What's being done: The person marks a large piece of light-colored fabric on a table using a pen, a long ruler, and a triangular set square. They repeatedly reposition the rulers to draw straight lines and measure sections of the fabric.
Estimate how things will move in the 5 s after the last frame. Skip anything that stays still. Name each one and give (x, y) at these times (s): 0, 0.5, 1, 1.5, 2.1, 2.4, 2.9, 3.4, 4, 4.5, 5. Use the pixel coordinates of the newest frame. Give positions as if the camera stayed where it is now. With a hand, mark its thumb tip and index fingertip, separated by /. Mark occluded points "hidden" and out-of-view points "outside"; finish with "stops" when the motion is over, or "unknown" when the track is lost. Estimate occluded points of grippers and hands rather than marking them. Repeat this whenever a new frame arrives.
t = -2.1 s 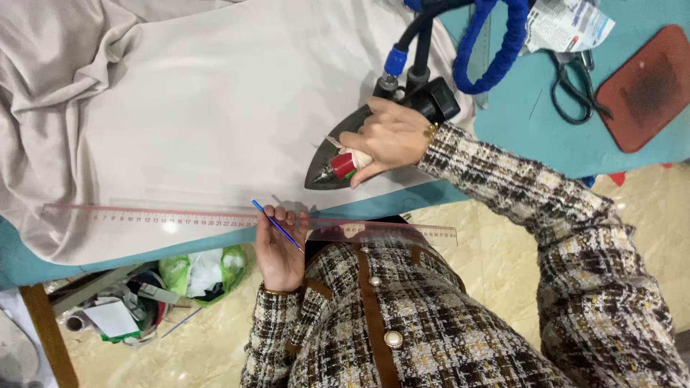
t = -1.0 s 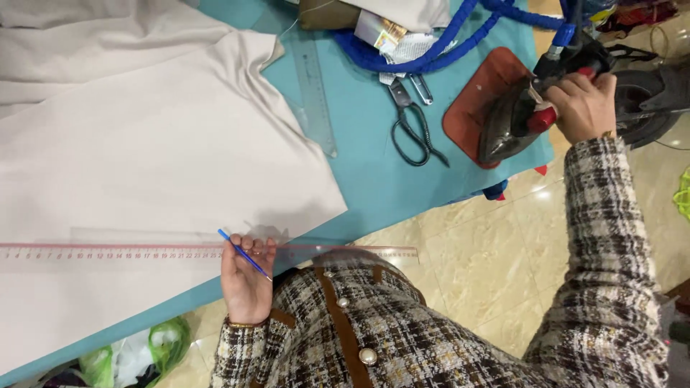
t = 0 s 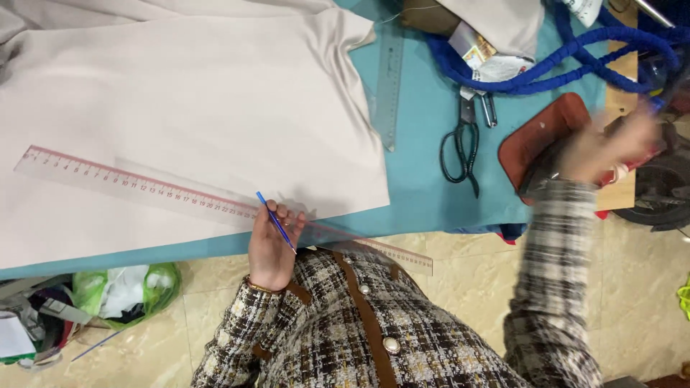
long clear ruler with red markings: (232, 210) (236, 211) (240, 215) (242, 213) (231, 220) (238, 213) (237, 215) (242, 212) (253, 205) stops
clear triangular set square: (385, 81) (449, 89) (467, 81) (463, 70) (460, 54) (449, 54) (329, 130) stops
large light-colored fabric: (183, 129) (183, 129) (183, 129) (183, 129) (183, 129) (183, 129) (183, 129) (183, 129) (244, 110) stops
right hand: (601, 119)/(616, 92) (444, 98)/(456, 93) (386, 122)/(399, 87) (444, 110)/(460, 84) (464, 91)/(474, 77) (446, 106)/(451, 85) (374, 131)/(373, 95) (404, 129)/(409, 97) (403, 111)/(413, 110) (411, 86)/(428, 72) (399, 115)/(402, 81)

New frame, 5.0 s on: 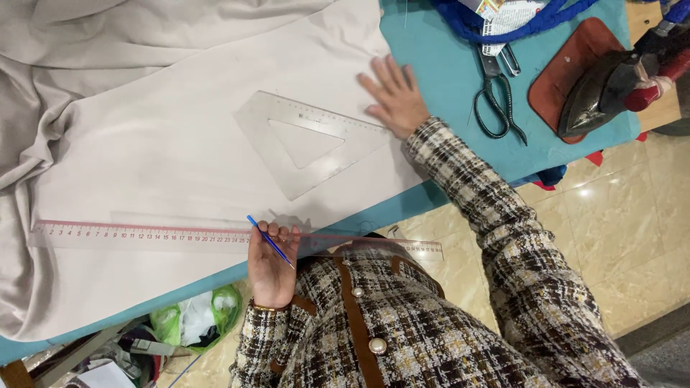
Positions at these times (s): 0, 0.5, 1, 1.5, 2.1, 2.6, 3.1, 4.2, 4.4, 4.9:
long clear ruler with red markings: (239, 239) (242, 240) (243, 232) (248, 232) (244, 237) (245, 163) (463, 95) (489, 98) stops
blue pen: (271, 241) (271, 242) (274, 237) (277, 236) (272, 240) (265, 170) (221, 171) (421, 155) (415, 153) (424, 160)
clear triangular set square: (303, 141) (303, 141) (303, 141) (303, 141) (303, 141) (303, 141) (303, 141) (302, 139) (302, 142) (332, 139)
left hand: (254, 230)/(263, 232) (253, 228)/(264, 230) (257, 221)/(267, 223) (261, 221)/(271, 222) (254, 225)/(266, 224) (247, 157)/(260, 155) (205, 162)/(213, 158) (318, 187)/(297, 166) (328, 182)/(304, 165) (363, 180)/(348, 142)
right hand: (366, 107)/(361, 71) (405, 107)/(417, 97) (396, 140)/(402, 141) (390, 142)/(398, 130) (404, 134)/(409, 111) (360, 222)/(356, 191) (466, 120)/(483, 94) (412, 159)/(413, 144) (405, 159)/(411, 136) (415, 164)/(419, 145)

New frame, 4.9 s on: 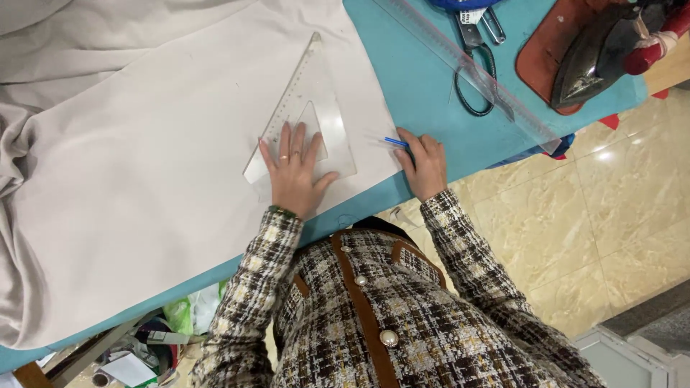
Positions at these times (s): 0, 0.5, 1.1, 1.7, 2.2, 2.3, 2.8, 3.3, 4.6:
blue pen: (405, 145) (411, 146) (420, 146) (416, 150) stops
clear triangular set square: (305, 131) (328, 136) (334, 138) (334, 138) (338, 140) stops
left hand: (341, 172)/(320, 134) (360, 177)/(344, 142) (332, 180)/(319, 144) (340, 187)/(319, 147) (350, 191)/(325, 150) (352, 190)/(326, 150) (353, 190)/(325, 148) (352, 190)/(324, 147) (318, 176)/(309, 148)
right hand: (396, 150)/(398, 130) (403, 148)/(402, 134) (414, 144)/(409, 140) (406, 147)/(410, 148) (404, 147)/(412, 152) (404, 147)/(412, 151) (401, 147)/(407, 146) (401, 150)/(408, 150) (406, 149)/(408, 150)

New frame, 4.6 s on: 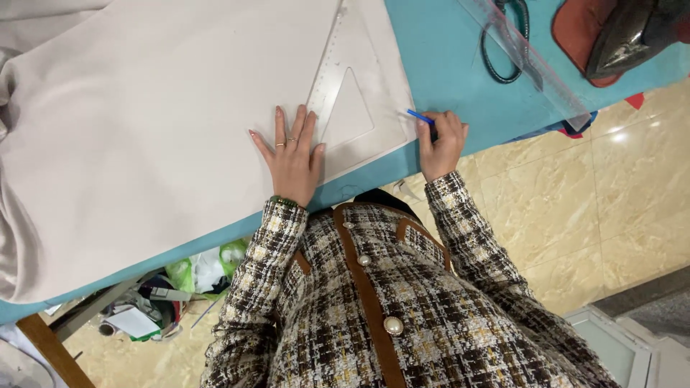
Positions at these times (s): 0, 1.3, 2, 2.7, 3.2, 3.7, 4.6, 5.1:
blue pen: (427, 121) (389, 124) (414, 122) (418, 124) (411, 117) (426, 87) (428, 130) (428, 130)
clear triangular set square: (348, 106) (345, 108) (344, 108) (264, 114) (264, 130) (237, 124) hidden hidden
left hand: (322, 144)/(313, 113) (264, 170)/(235, 148) (327, 134)/(294, 123) (249, 152)/(231, 156) (246, 162)/(227, 165) (223, 153)/(205, 156) (345, 159)/(322, 114) (336, 145)/(328, 141)
right hand: (420, 119)/(422, 120) (413, 119)/(423, 117) (413, 115)/(421, 115) (427, 119)/(429, 123) (417, 115)/(423, 115) (443, 85)/(460, 61) outside (405, 95)/(415, 89)

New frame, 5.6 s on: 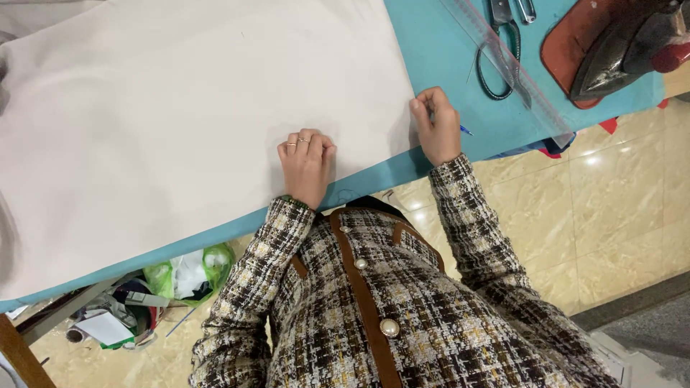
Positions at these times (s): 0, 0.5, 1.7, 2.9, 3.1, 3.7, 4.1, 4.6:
large light-colored fabric: (199, 116) (199, 116) (199, 116) (171, 101) (172, 103) (192, 107) (191, 100) (187, 104)
left hand: (335, 148)/(327, 152) (336, 150)/(330, 153) (315, 152)/(297, 117) (339, 148)/(327, 96) (339, 148)/(331, 98) (370, 144)/(374, 97) (383, 158)/(393, 114) (322, 82)/(309, 43)
right hand: (416, 99)/(418, 106) (418, 107)/(419, 108) (305, 158)/(310, 114) (346, 22)/outside (358, 11)/outside (397, 118)/(412, 98) (413, 121)/(424, 116) (291, 128)/(294, 74)

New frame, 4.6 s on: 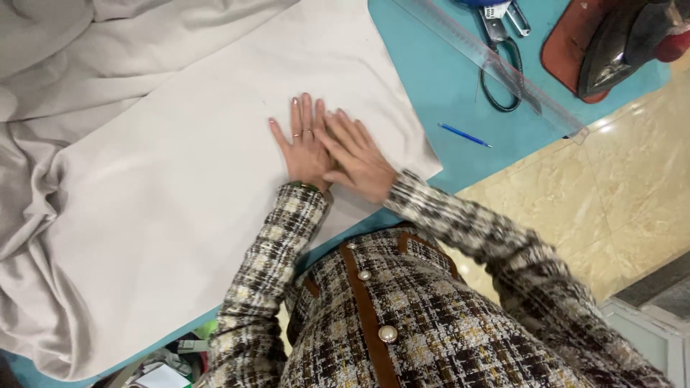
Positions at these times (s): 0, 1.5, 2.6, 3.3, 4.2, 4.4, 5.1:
blue pen: (465, 135) (465, 135) (465, 135) (465, 135) (468, 125) (460, 120) (465, 137)
left hand: (336, 130)/(320, 99) (240, 204)/(204, 183) (425, 216)/(430, 196) (376, 197)/(375, 178) (352, 185)/(340, 162) (354, 183)/(344, 157) (350, 176)/(332, 154)
right hand: (318, 180)/(313, 131) (421, 161)/(443, 125) (459, 19)/(467, 5) unknown

